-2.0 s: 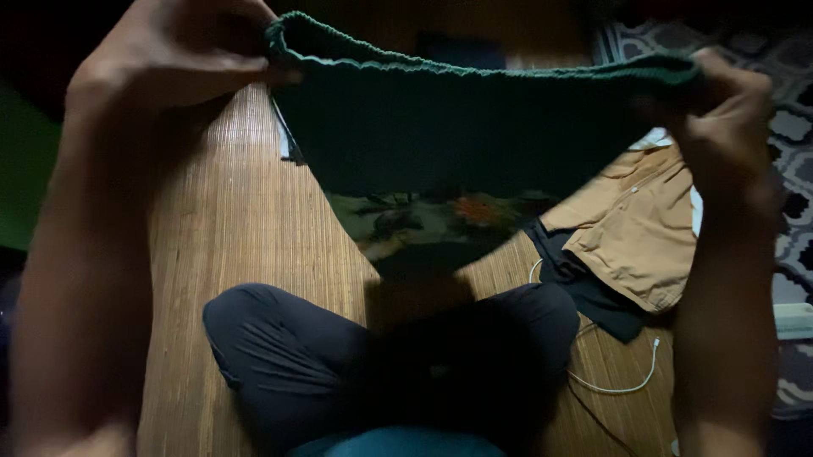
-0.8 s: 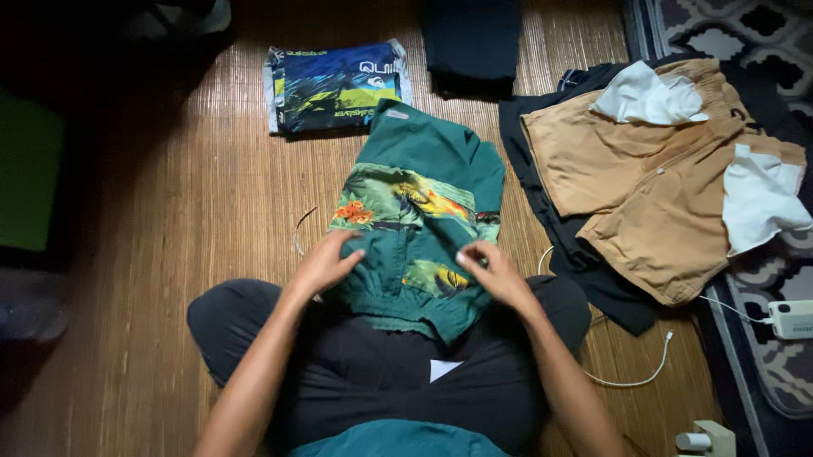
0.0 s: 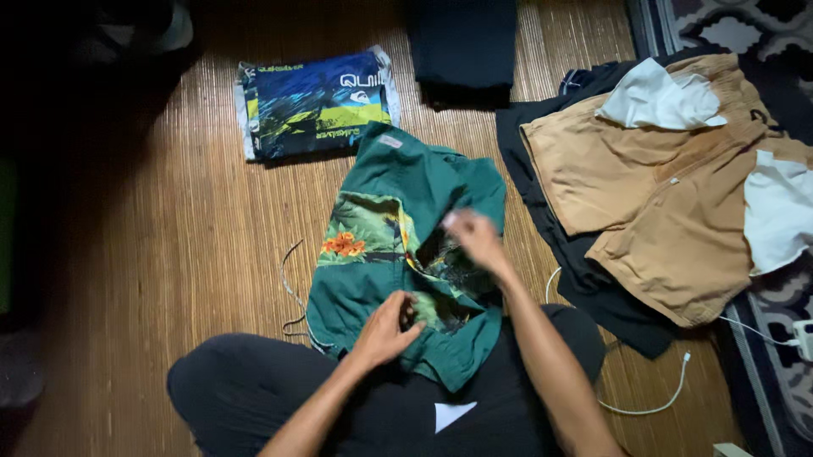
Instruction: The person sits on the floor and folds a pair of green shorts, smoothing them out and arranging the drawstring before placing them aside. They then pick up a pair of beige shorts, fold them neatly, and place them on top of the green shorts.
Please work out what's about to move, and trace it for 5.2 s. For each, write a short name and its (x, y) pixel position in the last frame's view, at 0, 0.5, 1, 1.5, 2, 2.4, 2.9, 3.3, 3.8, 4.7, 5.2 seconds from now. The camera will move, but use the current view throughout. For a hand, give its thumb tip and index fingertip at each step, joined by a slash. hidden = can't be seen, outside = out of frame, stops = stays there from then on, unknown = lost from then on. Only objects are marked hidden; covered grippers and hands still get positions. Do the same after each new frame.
green shorts with tropical print: (406, 248) (408, 240) (415, 242) (412, 244) (446, 229) (531, 132) (491, 194) (451, 205) (470, 208) (410, 239) (399, 207)
left hand: (423, 329)/(414, 304) (449, 306)/(436, 311) (420, 338)/(420, 309) (334, 312)/(339, 297) (290, 225)/(290, 179) outside outside/(212, 8) outside (284, 281)/(241, 217) (317, 238)/(318, 232) (349, 201)/(321, 174)
right hand: (449, 227)/(447, 228) (488, 158)/(499, 154) (458, 257)/(476, 237) (426, 358)/(431, 333) (614, 224)/(615, 200) outside outside/(811, 100) (765, 91)/(733, 115) (739, 220)/(725, 235) (512, 243)/(516, 232) (460, 192)/(477, 175)

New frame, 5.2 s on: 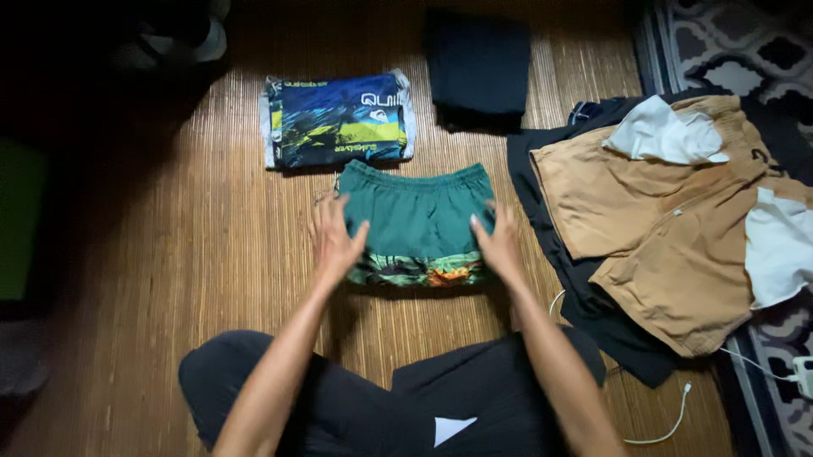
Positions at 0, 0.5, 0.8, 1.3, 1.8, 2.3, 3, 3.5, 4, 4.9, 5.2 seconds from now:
green shorts with tropical print: (414, 228) (421, 233) (425, 238) (421, 251) (425, 256) (419, 260) (425, 266) (415, 289) (413, 289) (380, 169) (353, 104)
left hand: (365, 221)/(340, 194) (347, 273)/(341, 273) (343, 277)/(338, 276) (335, 274)/(343, 286) (342, 279)/(340, 285) (352, 281)/(351, 281) (361, 279)/(362, 277) (353, 273)/(342, 271) (355, 280)/(356, 276) (298, 176)/(293, 164) (276, 104)/(271, 93)
right hand: (476, 217)/(494, 200) (491, 265)/(496, 267) (502, 271)/(501, 280) (493, 279)/(500, 283) (495, 279)/(498, 278) (483, 275)/(493, 277) (487, 279)/(492, 277) (481, 278)/(486, 275) (477, 277)/(481, 273) (473, 192)/(476, 188) (438, 110)/(441, 107)

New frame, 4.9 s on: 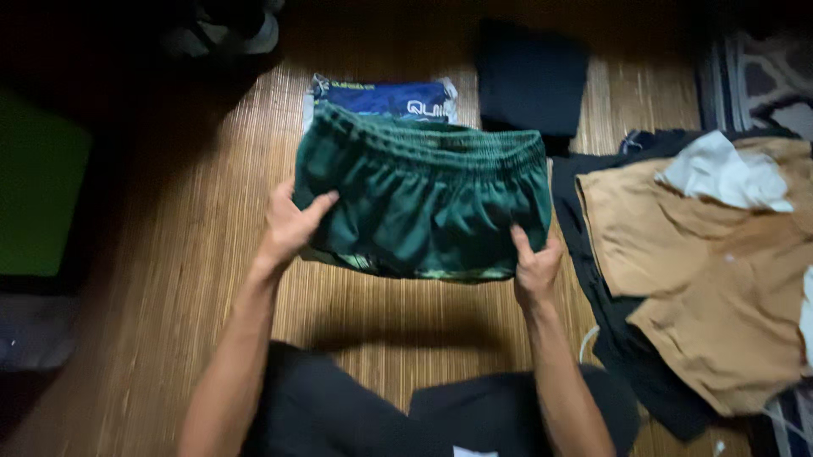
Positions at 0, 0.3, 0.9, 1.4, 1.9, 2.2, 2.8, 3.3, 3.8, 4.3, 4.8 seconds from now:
green shorts with tropical print: (423, 199) (398, 123) (381, 113) (378, 105) (376, 111) (377, 113) (379, 109) (381, 113) (385, 112) (381, 122) (429, 238)
stack of folded blue printed and white speckled shorts: (381, 99) hidden hidden hidden hidden hidden hidden hidden hidden hidden (422, 297)
left hand: (335, 196)/(330, 183) (317, 114)/(312, 102) (330, 138)/(284, 118) (315, 105)/(312, 108) (312, 117)/(307, 128) (318, 131)/(281, 122) (389, 161)/(411, 112) (405, 217)/(392, 182) (405, 177)/(402, 127) (388, 167)/(396, 142) (430, 285)/(442, 255)
right hand: (515, 228)/(517, 223) (485, 136)/(488, 132) (452, 134)/(457, 132) (449, 103)/(452, 100) (448, 112)/(452, 109) (459, 131)/(469, 129) (458, 223)/(467, 209) (460, 268)/(466, 251) (455, 276)/(463, 261) (451, 278)/(459, 264) (467, 283)/(468, 278)

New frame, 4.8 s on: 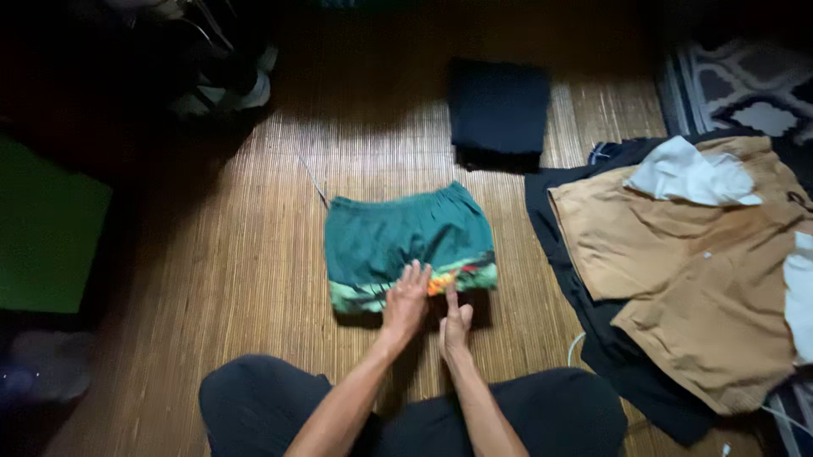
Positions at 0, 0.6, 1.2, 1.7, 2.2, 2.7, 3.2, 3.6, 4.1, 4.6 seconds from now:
green shorts with tropical print: (409, 248) (411, 285) (390, 246) (418, 248) (419, 226) (372, 133) (369, 125) (354, 125) (358, 114) (417, 126)
stack of folded blue printed and white speckled shorts: (409, 305) (419, 341) (414, 315) (433, 338) (404, 298) (373, 196) (369, 173) (365, 167) (362, 154) (343, 125)
left hand: (416, 293)/(425, 263) (406, 269)/(394, 256) (387, 331)/(414, 326) (388, 325)/(414, 318) (346, 283)/(368, 279) (295, 197)/(311, 198) (279, 145)/(286, 142) (279, 123)/(269, 105) (312, 194)/(350, 172) (341, 197)/(318, 173)
right hand: (450, 289)/(453, 285) (446, 302)/(451, 289) (322, 445)/(325, 375) (515, 309)/(515, 290) (474, 302)/(473, 282) (431, 194)/(432, 185) (424, 171)/(426, 158) (418, 151)/(435, 130) (422, 201)/(406, 171) (399, 199)/(414, 168)

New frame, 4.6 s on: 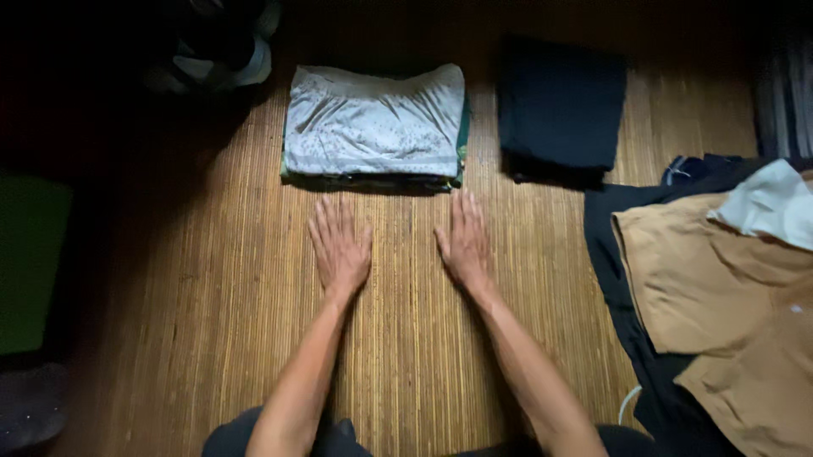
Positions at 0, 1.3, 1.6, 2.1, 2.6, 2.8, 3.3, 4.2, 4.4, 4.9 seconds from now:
beige shorts with white pockets: (734, 311) (734, 311) (734, 311) (772, 308) (723, 321) (546, 327) (427, 299) (406, 269) (394, 266) (402, 284)
left hand: (368, 224)/(341, 194) (412, 377)/(399, 337) (411, 378)/(400, 344) (409, 381)/(399, 348) (415, 384)/(403, 348) (452, 428)/(446, 376) (336, 318)/(305, 299) (389, 378)/(426, 345) (372, 372)/(393, 340) (407, 389)/(411, 346)
right hand: (435, 227)/(458, 192) (677, 355)/(648, 345) (702, 369)/(671, 361) (731, 378)/(702, 369) (665, 366)/(641, 362) (483, 374)/(480, 368) (484, 374)/(482, 359) (493, 389)/(499, 363) (478, 397)/(491, 370) (507, 387)/(506, 383)

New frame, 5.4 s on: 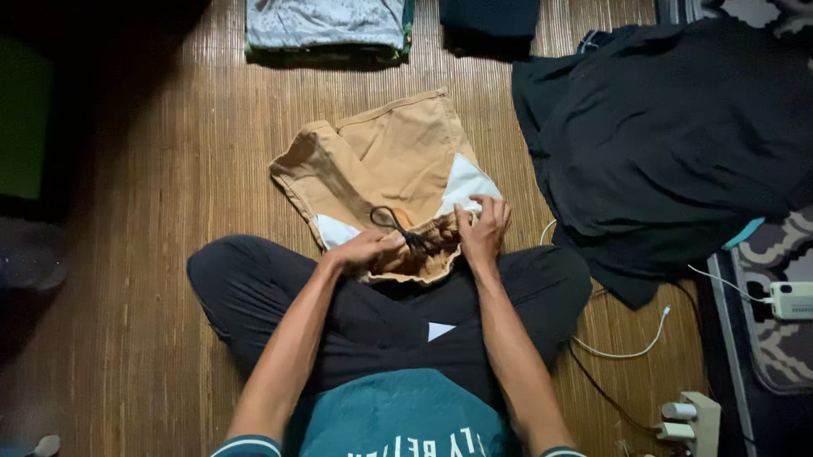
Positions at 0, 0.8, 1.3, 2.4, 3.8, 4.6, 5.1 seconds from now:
beige shorts with white pockets: (385, 188) (388, 186) (384, 187) (382, 180) (383, 176) (393, 170) (413, 176)
left hand: (401, 243)/(396, 259) (396, 234)/(396, 245) (391, 239)/(394, 239) (391, 223)/(389, 236) (399, 232)/(398, 231) (318, 220)/(323, 181) (337, 206)/(335, 183)
right hand: (458, 208)/(470, 204) (417, 255)/(418, 268) (420, 238)/(418, 234) (574, 191)/(561, 202) (480, 233)/(488, 229) (522, 205)/(530, 195) (525, 220)/(531, 201)

